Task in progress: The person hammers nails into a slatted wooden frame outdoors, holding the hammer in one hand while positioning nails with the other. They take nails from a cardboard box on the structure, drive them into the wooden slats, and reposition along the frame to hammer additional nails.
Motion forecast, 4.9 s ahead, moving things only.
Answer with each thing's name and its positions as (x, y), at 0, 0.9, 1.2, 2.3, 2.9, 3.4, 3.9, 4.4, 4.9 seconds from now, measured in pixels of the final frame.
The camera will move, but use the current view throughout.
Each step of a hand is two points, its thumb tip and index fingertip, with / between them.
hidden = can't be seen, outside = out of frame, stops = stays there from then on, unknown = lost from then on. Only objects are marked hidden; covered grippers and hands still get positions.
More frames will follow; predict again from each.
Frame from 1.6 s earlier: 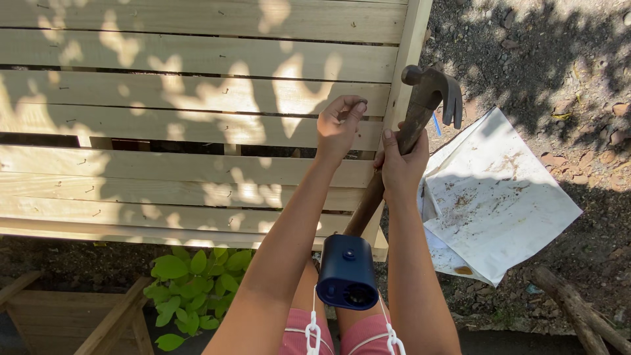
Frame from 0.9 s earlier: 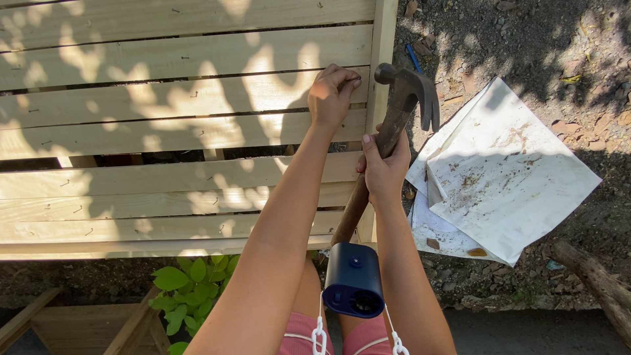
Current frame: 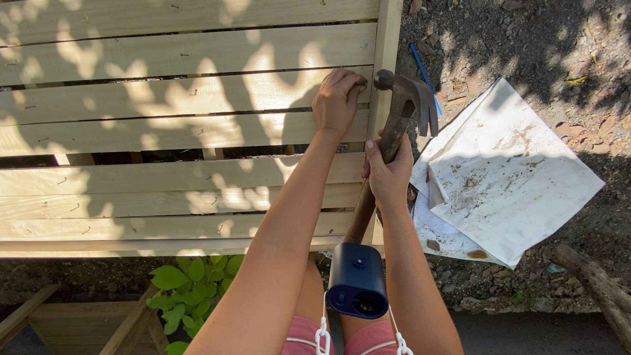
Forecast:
claw hammer with wooden handle: (391, 133) (379, 137) (382, 137) (379, 134) (379, 132) (393, 132) (388, 130) (385, 121) (406, 108)
left hand: (362, 85)/(362, 81) (363, 94)/(366, 88) (365, 95)/(368, 89) (342, 120)/(353, 86) (343, 116)/(354, 86) (345, 99)/(337, 73) (354, 109)/(338, 72) (353, 132)/(335, 73) (349, 137)/(350, 89)
right hand: (371, 141)/(380, 134) (370, 140)/(370, 150) (375, 142)/(372, 153) (372, 131)/(379, 137) (374, 132)/(378, 141) (385, 130)/(383, 143) (378, 133)/(377, 141) (377, 119)/(380, 130) (402, 105)/(397, 119)

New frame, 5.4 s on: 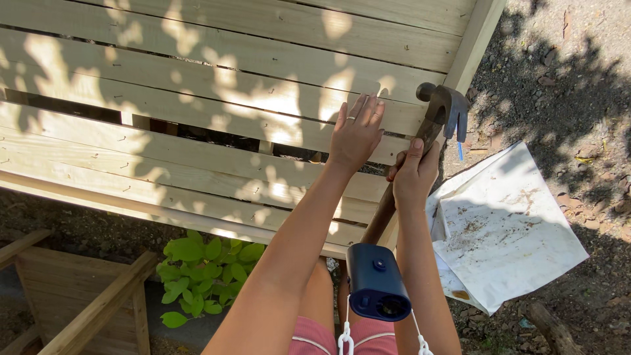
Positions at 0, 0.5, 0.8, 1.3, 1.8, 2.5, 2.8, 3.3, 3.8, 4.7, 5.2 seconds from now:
claw hammer with wooden handle: (424, 138) (316, 38) outside outside (331, 10) (395, 79) (407, 119) (419, 178) (415, 192) (411, 191) (409, 191)
small metal nail: hidden hidden hidden hidden outside (368, 78) (378, 114) (391, 128) (395, 134) stops
left hand: (381, 131)/(381, 101) outside outside outside outside (360, 76)/(352, 56) (372, 112)/(375, 110) (387, 131)/(387, 126) (395, 135)/(395, 134) (392, 136)/(394, 136) (390, 135)/(394, 134)
right hand: (420, 137)/(411, 145) (298, 49)/(306, 34) outside outside (312, 21)/(320, 7) (366, 80)/(386, 68) (383, 115)/(398, 108) (400, 176)/(408, 174) (397, 187)/(405, 186) (392, 191)/(401, 187) (391, 190)/(400, 185)

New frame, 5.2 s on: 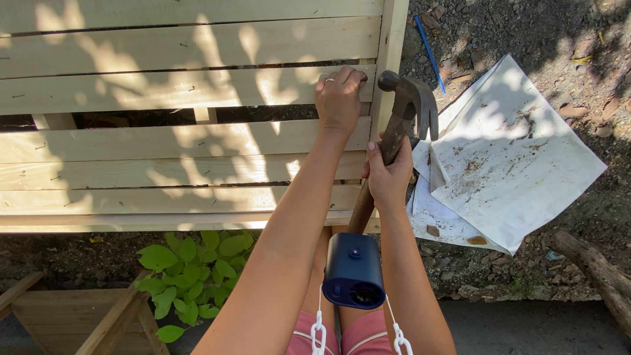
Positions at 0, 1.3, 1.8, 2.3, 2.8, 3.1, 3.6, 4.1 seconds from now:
claw hammer with wooden handle: (392, 140) (395, 136) (394, 138) (392, 138) (387, 137) (378, 137) (386, 133) (375, 128)
left hand: (358, 82)/(363, 80) (362, 78)/(360, 75) (362, 84)/(361, 81) (361, 83)/(358, 80) (364, 84)/(360, 83) (361, 84)/(361, 80) (359, 87)/(362, 75) (338, 93)/(347, 73)
right hand: (371, 144)/(381, 137) (373, 143)/(383, 136) (372, 144)/(382, 138) (370, 144)/(379, 138) (373, 143)/(375, 137) (370, 139)/(368, 149) (377, 139)/(373, 147) (370, 129)/(370, 138)

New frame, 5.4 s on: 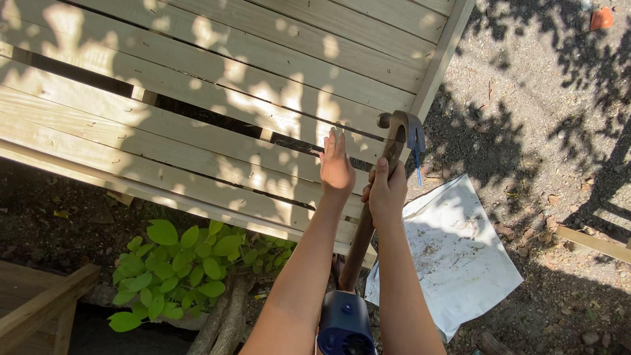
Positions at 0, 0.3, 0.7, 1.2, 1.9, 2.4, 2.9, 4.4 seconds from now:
claw hammer with wooden handle: (387, 166) (385, 155) (457, 134) (448, 35) outside outside outside (335, 137)
left hand: (345, 158)/(341, 134) (357, 143)/(350, 120) (380, 121)/(363, 102) (353, 73)/(343, 58) outside outside outside (338, 193)/(334, 194)
right hand: (382, 160)/(378, 169) (373, 154)/(378, 146) (438, 128)/(446, 126) (431, 44)/(435, 43) outside outside outside (342, 144)/(345, 132)

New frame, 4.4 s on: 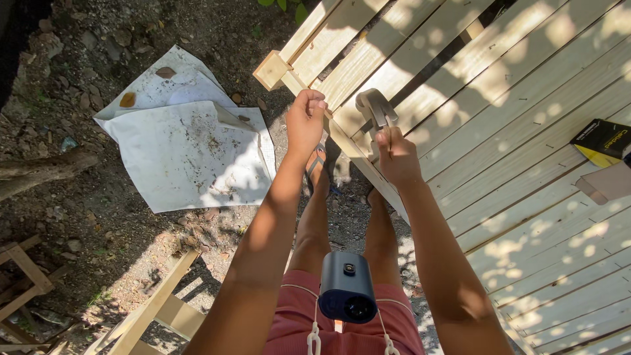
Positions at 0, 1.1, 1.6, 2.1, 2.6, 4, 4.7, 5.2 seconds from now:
claw hammer with wooden handle: (385, 128) (387, 125) (387, 125) (387, 127) (388, 126) (378, 140) stops
small metal nail: (323, 106) (340, 115) stops
left hand: (323, 101)/(324, 95) (334, 115)/(335, 116) (332, 111)/(332, 114) (331, 114)/(331, 116) (333, 117)/(333, 119) (337, 111)/(335, 112) (332, 117)/(330, 115) (330, 114)/(330, 115)
right hand: (377, 133)/(383, 141) (383, 132)/(386, 127) (383, 132)/(385, 125) (383, 133)/(386, 127) (383, 132)/(388, 130) (373, 146)/(378, 144) stops

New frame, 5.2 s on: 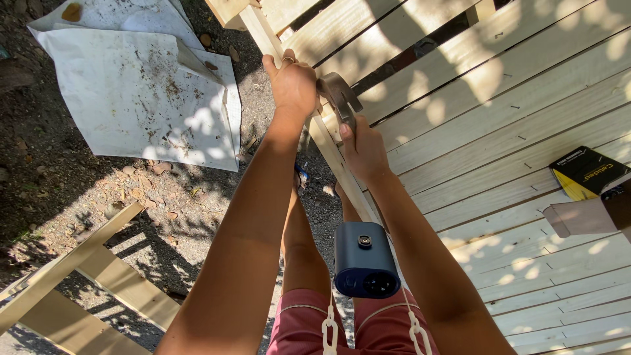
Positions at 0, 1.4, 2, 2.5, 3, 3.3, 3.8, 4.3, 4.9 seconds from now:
claw hammer with wooden handle: (348, 118) (343, 118) (343, 115) (360, 113) (353, 113) (361, 105) (342, 99) (346, 92) (380, 122)
left hand: (303, 82)/(304, 84) (312, 71)/(309, 71) (310, 86)/(309, 78) (302, 81)/(299, 78) (322, 121)/(321, 99) (342, 122)/(321, 100) (343, 115)/(326, 100) (338, 120)/(324, 96) (318, 94)/(316, 92)
right hand: (342, 124)/(347, 123) (337, 121)/(343, 125) (338, 119)/(345, 125) (352, 112)/(356, 124) (347, 118)/(357, 124) (354, 114)/(365, 121) (340, 98)/(347, 101) (342, 98)/(350, 101) (373, 107)/(370, 126)

